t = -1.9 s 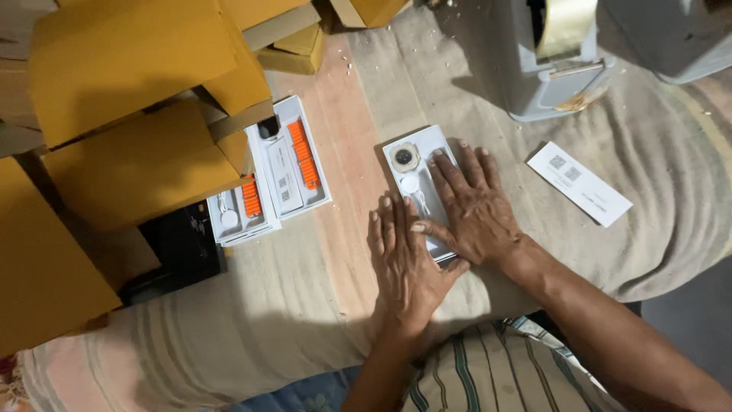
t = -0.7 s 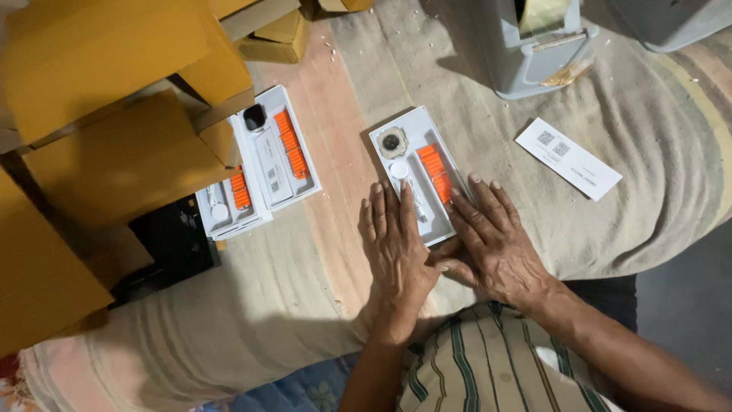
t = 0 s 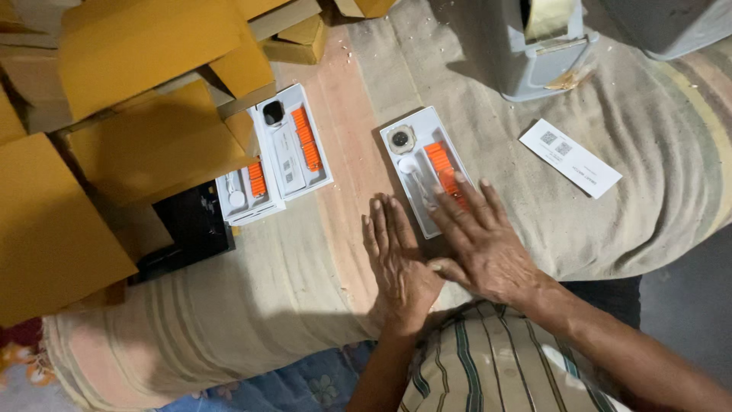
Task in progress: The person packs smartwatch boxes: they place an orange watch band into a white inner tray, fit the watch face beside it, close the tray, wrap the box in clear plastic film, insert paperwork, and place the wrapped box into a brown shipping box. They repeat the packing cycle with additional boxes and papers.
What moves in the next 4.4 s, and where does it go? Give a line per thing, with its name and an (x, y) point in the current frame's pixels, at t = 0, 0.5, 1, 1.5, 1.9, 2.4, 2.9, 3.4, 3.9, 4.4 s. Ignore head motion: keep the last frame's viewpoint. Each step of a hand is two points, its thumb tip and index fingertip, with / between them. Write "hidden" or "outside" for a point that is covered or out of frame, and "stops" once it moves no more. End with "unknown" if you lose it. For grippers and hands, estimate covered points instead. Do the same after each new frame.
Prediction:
white tray with smartwatch and orange band: (429, 171) (429, 171) (433, 166) (439, 174) (444, 188) (445, 180) (460, 160) (471, 158) (456, 172) (438, 168)
left hand: (451, 235)/(390, 198) (443, 241)/(399, 198) (476, 202)/(417, 155) (489, 143)/(455, 103) (455, 123)/(439, 90) (427, 126)/(403, 130) (405, 203)/(395, 203) (398, 211)/(389, 190) (395, 197)/(384, 167) (381, 198)/(370, 166)
right hand: (430, 271)/(434, 205) (430, 261)/(435, 193) (477, 246)/(485, 189) (501, 210)/(496, 187) (505, 224)/(504, 194) (459, 244)/(502, 168) (455, 202)/(470, 115) (419, 214)/(421, 137) (466, 214)/(472, 119) (431, 217)/(428, 137)

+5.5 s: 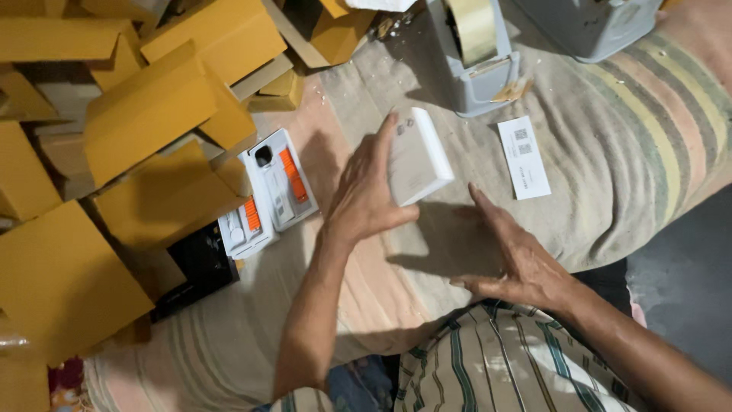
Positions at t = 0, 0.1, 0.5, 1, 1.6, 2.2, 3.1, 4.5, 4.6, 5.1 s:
white tray with smartwatch and orange band: (409, 160) (395, 161) (398, 166) (400, 165) (380, 174) (404, 181) (409, 188) (404, 185) stops
white paper leaflet with QR codes: (524, 158) (524, 158) (524, 158) (524, 158) (524, 158) (524, 158) (524, 158) (520, 160) (515, 157) (444, 205)
left hand: (404, 208)/(384, 122) (402, 192)/(402, 108) (410, 199)/(408, 110) (414, 195)/(406, 107) (390, 180)/(354, 132) (301, 223)/(299, 198) (390, 200)/(367, 166) (371, 204)/(345, 180) (361, 218)/(346, 204) (417, 247)/(425, 241)
right hand: (459, 289)/(475, 187) (468, 294)/(484, 198) (477, 289)/(487, 201) (470, 293)/(482, 205) (427, 255)/(436, 158) (411, 204)/(408, 126) (404, 225)/(411, 145) (506, 164)/(533, 116) (505, 161)/(524, 126) (457, 198)/(452, 196)

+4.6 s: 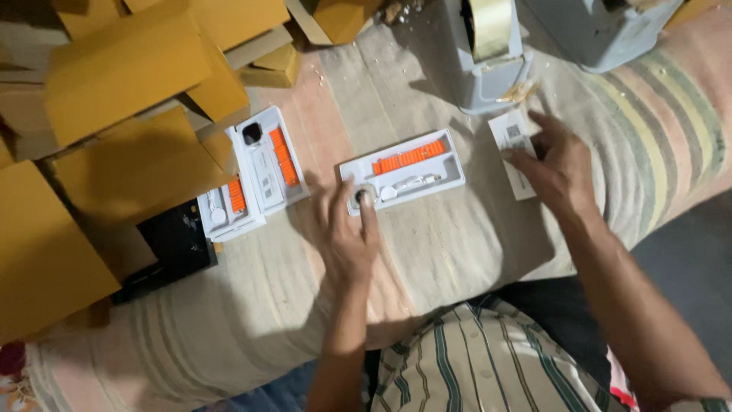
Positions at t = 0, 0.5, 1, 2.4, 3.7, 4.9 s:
white paper leaflet with QR codes: (517, 152) (445, 194) (405, 182) (397, 167) (399, 161) (399, 161)
black printed smartwatch box lid: (175, 243) (175, 243) (175, 243) (175, 243) (175, 232) (186, 308)
left hand: (364, 199)/(348, 183) (416, 233)/(424, 229) (366, 206)/(375, 204) (365, 179)/(361, 187) (178, 248)/(172, 234) (172, 329)/(159, 323)
right hand: (510, 154)/(531, 121) (464, 186)/(458, 184) (444, 177)/(443, 173) (430, 161)/(441, 145) (472, 188)/(480, 183) (470, 188)/(475, 183)

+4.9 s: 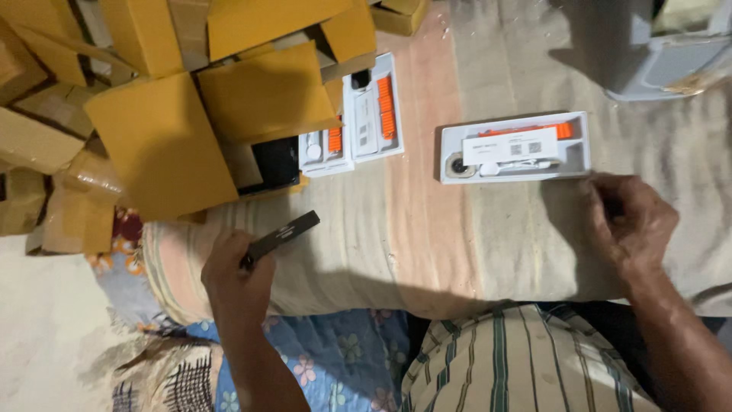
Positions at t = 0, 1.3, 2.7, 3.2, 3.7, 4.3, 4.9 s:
black printed smartwatch box lid: (272, 240) (494, 188) (505, 152) (504, 158) (526, 199) (527, 162) (527, 162)
left hand: (263, 256)/(253, 248) (494, 237)/(521, 146) (505, 195)/(509, 115) (521, 195)/(528, 122) (533, 252)/(573, 159) (539, 209)/(539, 175) (627, 102)/(656, 74)
right hand: (591, 191)/(598, 187) (571, 218)/(561, 207) (588, 203)/(586, 180) (593, 202)/(602, 178) (579, 213)/(577, 200) (694, 85)/outside (707, 12)/outside

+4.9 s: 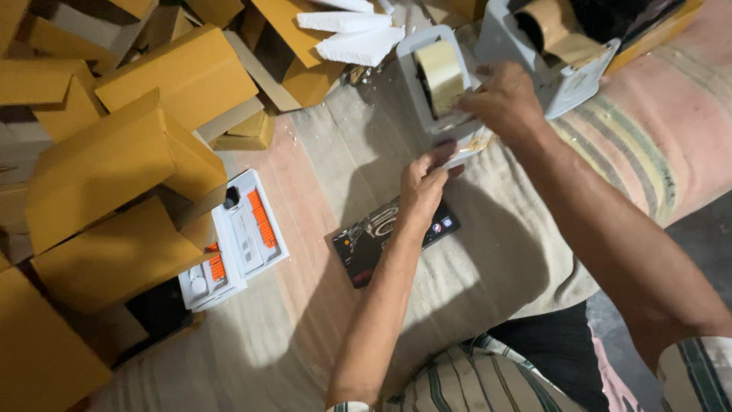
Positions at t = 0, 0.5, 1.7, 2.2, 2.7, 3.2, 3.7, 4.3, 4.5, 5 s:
black printed smartwatch box lid: (395, 235) (395, 235) (395, 235) (395, 235) (396, 228) (398, 227) (397, 226) (401, 231) (400, 240) (381, 216)
strip of clear tape: (457, 118) (460, 154) (472, 143) (474, 196) (416, 264) (410, 263) (411, 263) (413, 267) hidden hidden
left hand: (444, 168)/(455, 144) (428, 166)/(448, 148) (468, 131)/(467, 131) (466, 189)/(460, 184) (407, 257)/(403, 244) (405, 250)/(362, 218) (400, 228)/(354, 199) (391, 283)/(393, 222) (379, 286)/(391, 241) (388, 240)/(365, 232)
right hand: (462, 102)/(481, 74) (475, 146)/(496, 122) (475, 150)/(494, 133) (478, 204)/(498, 186) (422, 268)/(447, 261) (418, 266)/(441, 257) (424, 268)/(441, 253) (422, 275)/(442, 250) (416, 268)/(441, 241) (391, 227)/(420, 200)

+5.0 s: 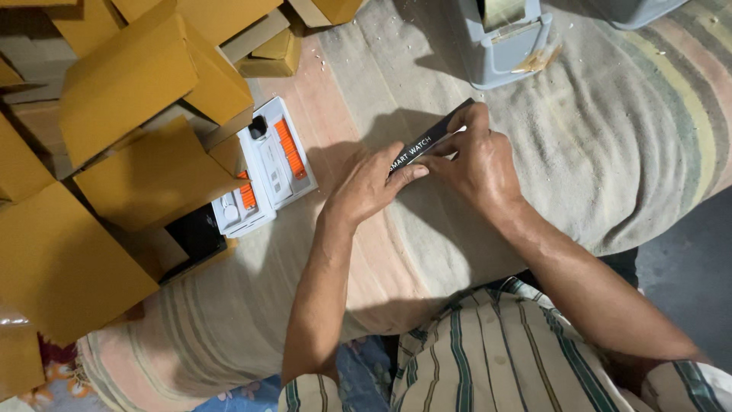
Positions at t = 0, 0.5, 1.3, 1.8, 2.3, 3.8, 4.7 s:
black printed smartwatch box lid: (415, 148) (411, 156) (412, 158) (414, 164) (416, 174) (442, 192) (439, 196)
left hand: (423, 169)/(398, 162) (412, 171)/(397, 165) (411, 174)/(389, 177) (409, 182)/(389, 185) (410, 190)/(397, 185) (424, 248)/(356, 195) (427, 246)/(353, 195)
right hand: (427, 157)/(463, 125) (424, 166)/(420, 133) (423, 174)/(438, 145) (417, 179)/(433, 152) (417, 153)/(425, 144) (400, 202)/(392, 156) (439, 170)/(448, 121)

